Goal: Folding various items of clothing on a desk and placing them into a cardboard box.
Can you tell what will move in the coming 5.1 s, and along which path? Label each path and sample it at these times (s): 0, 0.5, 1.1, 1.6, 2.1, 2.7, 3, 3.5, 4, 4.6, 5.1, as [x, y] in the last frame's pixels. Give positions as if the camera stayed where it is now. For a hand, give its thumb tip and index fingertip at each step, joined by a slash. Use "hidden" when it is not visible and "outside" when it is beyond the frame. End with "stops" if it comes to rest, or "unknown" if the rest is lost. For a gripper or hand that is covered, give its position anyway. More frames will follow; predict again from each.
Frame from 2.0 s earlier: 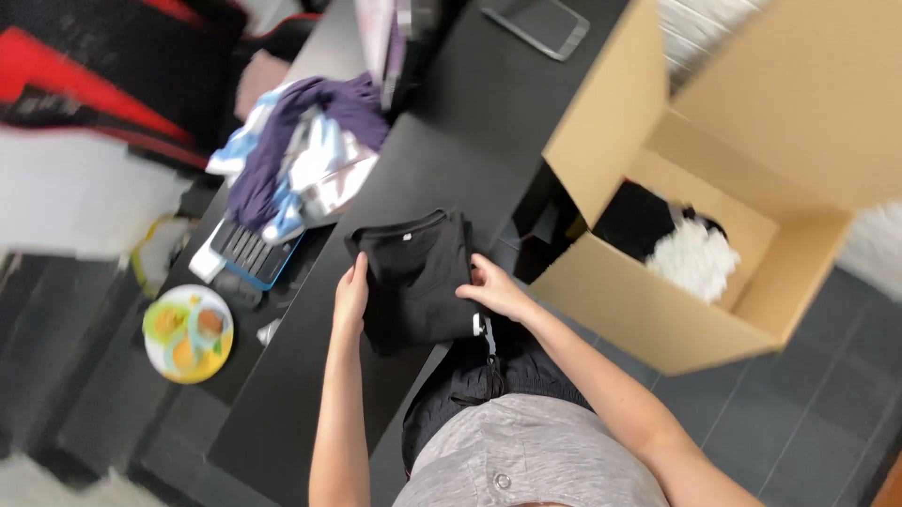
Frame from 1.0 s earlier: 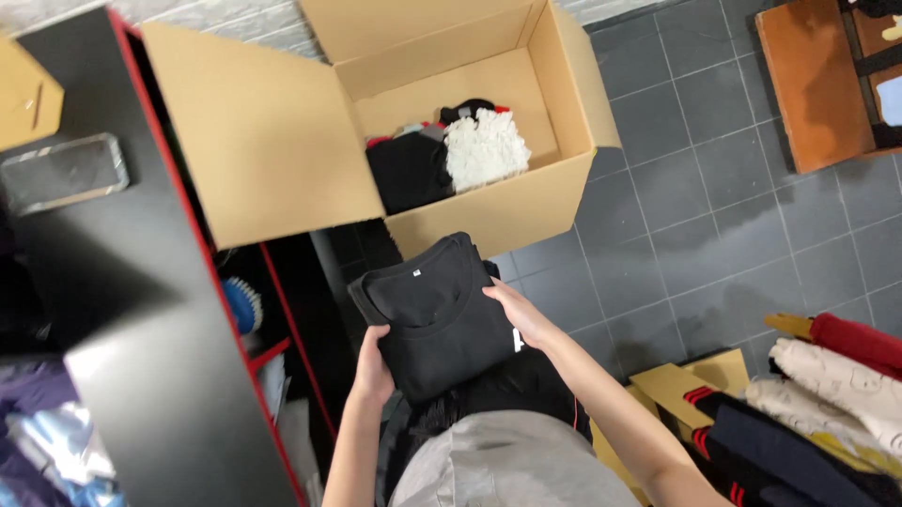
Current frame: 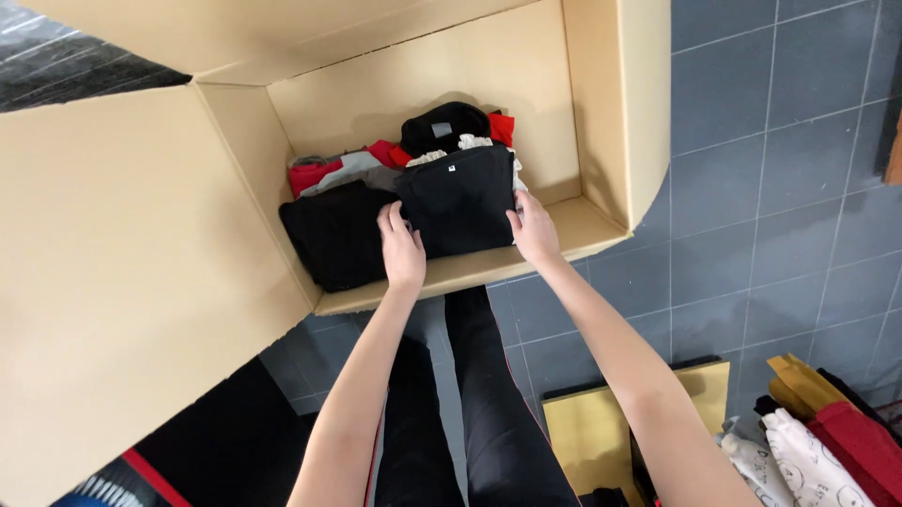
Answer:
left hand: [417, 235]/[398, 203] [434, 241]/[437, 174] [415, 284]/[412, 259] outside outside outside outside outside outside outside outside
right hand: [507, 212]/[515, 192] [494, 229]/[472, 163] [483, 252]/[482, 212] [347, 445]/[343, 434] outside outside outside outside outside outside outside

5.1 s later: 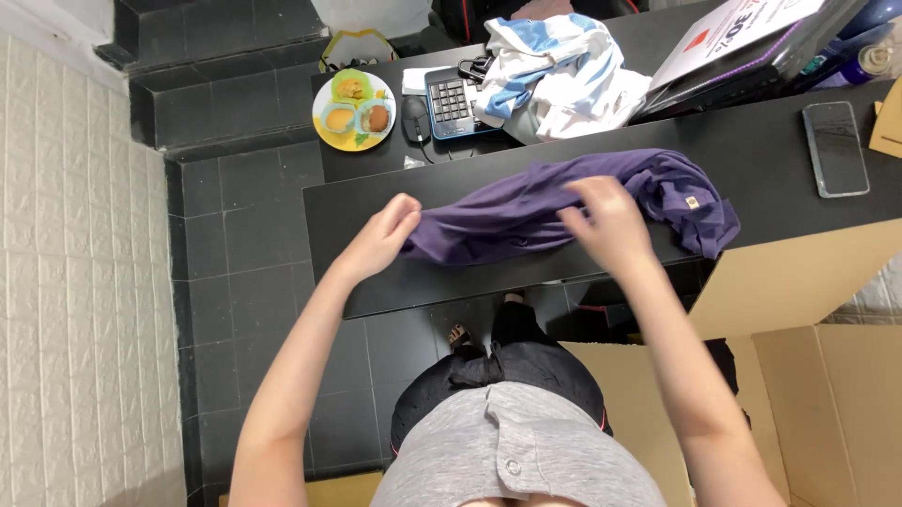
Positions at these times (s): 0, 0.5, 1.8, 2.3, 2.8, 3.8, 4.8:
purple long-sleeve shirt: [550, 208] [493, 255] [661, 128] [824, 118] [688, 129] [535, 203] [515, 203]
left hand: [416, 214]/[419, 214] [413, 261]/[416, 229] outside unknown
right hand: [569, 209]/[568, 187] [528, 219]/[508, 206] outside outside [764, 303]/[749, 284] [640, 167]/[665, 141] [627, 153]/[648, 121]

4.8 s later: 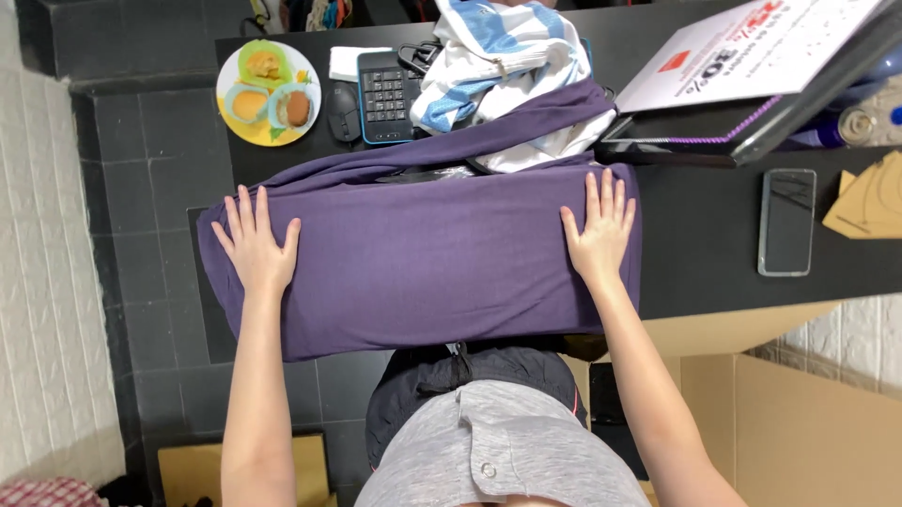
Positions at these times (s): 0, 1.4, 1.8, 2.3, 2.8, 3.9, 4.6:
purple long-sleeve shirt: [430, 256] [431, 268] [438, 253] [431, 275] [430, 287] [426, 245] [413, 268]
left hand: [298, 219]/[262, 188] [272, 357]/[266, 345] [344, 374]/[335, 362] [322, 408]/[334, 397] [278, 386]/[282, 379] [286, 355]/[264, 364] [299, 349]/[320, 333]
right hand: [562, 209]/[589, 176] [612, 330]/[615, 322] [603, 339]/[606, 338] [623, 361]/[633, 344] [644, 352]/[646, 338] [504, 316]/[501, 311] [378, 407]/[376, 392]

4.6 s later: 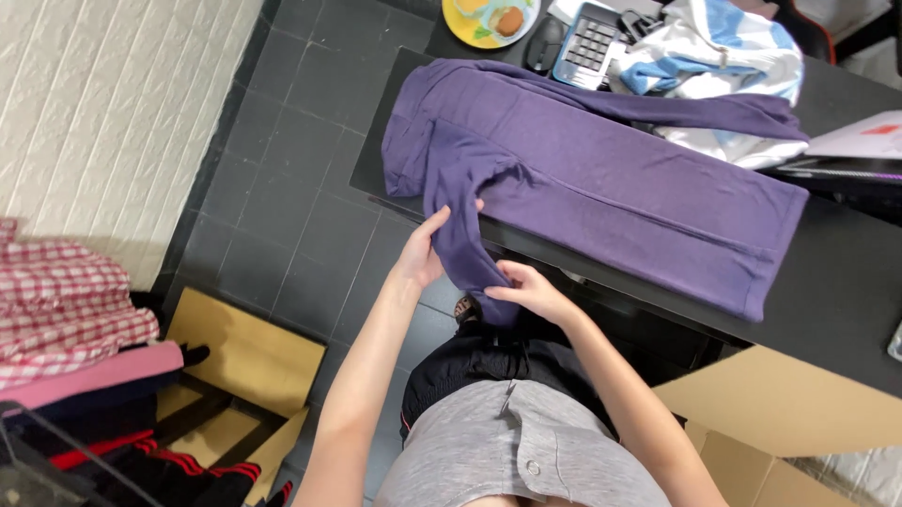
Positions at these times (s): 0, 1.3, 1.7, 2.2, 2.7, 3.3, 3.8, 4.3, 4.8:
purple long-sleeve shirt: [585, 183] [576, 192] [581, 184] [583, 183] [594, 181] [583, 196] [610, 167] [604, 170] [584, 210]
left hand: [451, 204]/[471, 203] [428, 160]/[416, 161] [416, 176]/[393, 168] [423, 180]/[441, 173] [474, 174]/[470, 170] [547, 88]/[539, 88] [562, 23]/[564, 30] [536, 34]/[541, 28] [465, 163]/[473, 149]
right hand: [481, 296]/[484, 283] [798, 284]/[805, 282] [717, 257]/[731, 242] [723, 304]/[722, 283] [728, 284]/[731, 278] [727, 179]/[727, 174] [693, 138]/[692, 135] [748, 193]/[758, 173] [755, 279]/[741, 266]

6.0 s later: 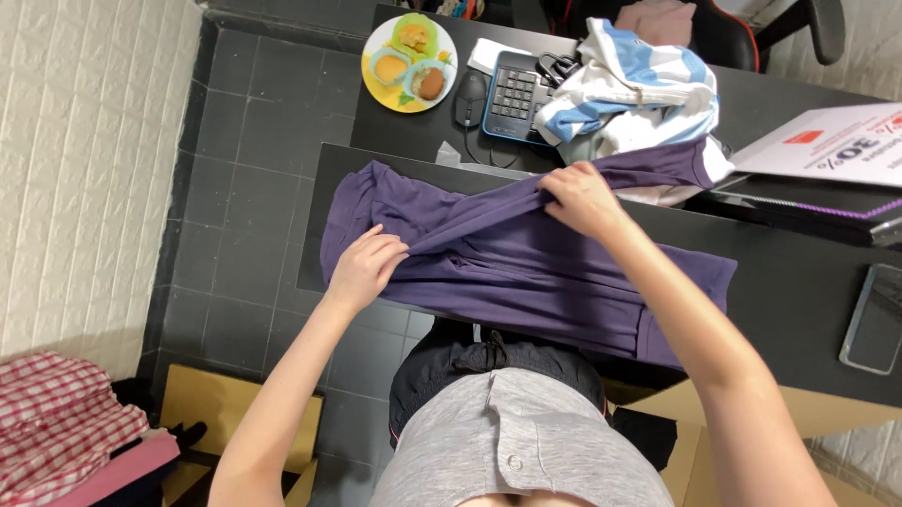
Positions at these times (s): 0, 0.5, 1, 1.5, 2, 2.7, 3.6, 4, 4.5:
purple long-sleeve shirt: [521, 268] [525, 271] [535, 269] [533, 267] [538, 268] [528, 267] [556, 254] [515, 241] [535, 240]
left hand: [405, 253]/[408, 247] [400, 250]/[404, 243] [392, 232]/[401, 231] [400, 199]/[411, 196] [414, 210]/[421, 193] [494, 309]/[507, 260] [575, 292]/[586, 249] [580, 233]/[575, 217] [549, 216]/[562, 175]
right hand: [547, 207]/[543, 189] [685, 188]/[682, 174] [759, 314]/[749, 301] [790, 308]/[809, 300] [773, 278]/[785, 281] [616, 288]/[654, 266] [715, 278]/[736, 281] [573, 274]/[581, 251] [538, 289]/[551, 265]

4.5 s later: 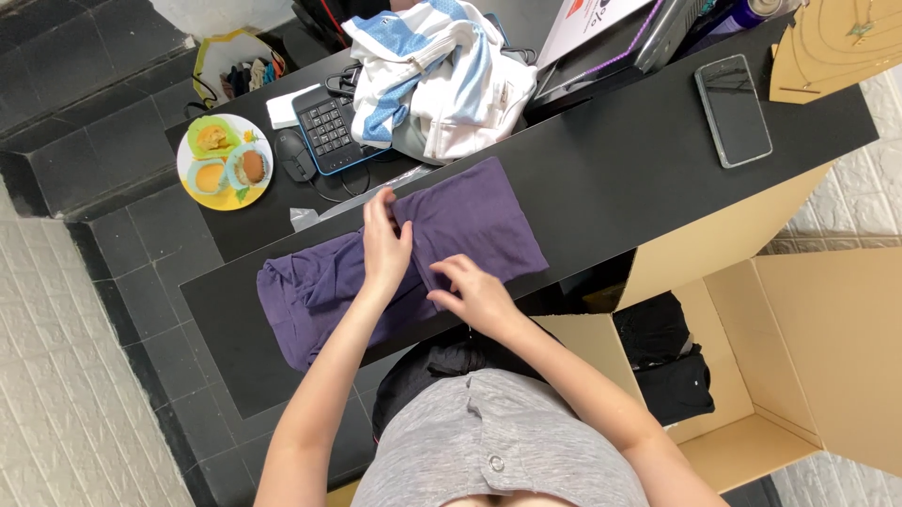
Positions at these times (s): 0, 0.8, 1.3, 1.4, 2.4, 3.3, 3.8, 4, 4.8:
purple long-sleeve shirt: [411, 253] [453, 261] [434, 259] [426, 265] [437, 267] [513, 208] [516, 230] [536, 281] [633, 453]
left hand: [407, 227]/[389, 189] [515, 153]/[514, 155] [406, 238]/[398, 246] [384, 263]/[376, 272] [413, 217]/[433, 194] [426, 248]/[445, 240] [499, 241]/[471, 215] [521, 272]/[495, 240] [649, 435]/[637, 402]
right hand: [433, 297]/[431, 268] [544, 220]/[554, 205] [460, 309]/[444, 302] [434, 336]/[423, 324] [506, 245]/[507, 222] [592, 260]/[581, 253] [534, 243]/[556, 230] [553, 290]/[572, 273] [653, 476]/[651, 469]

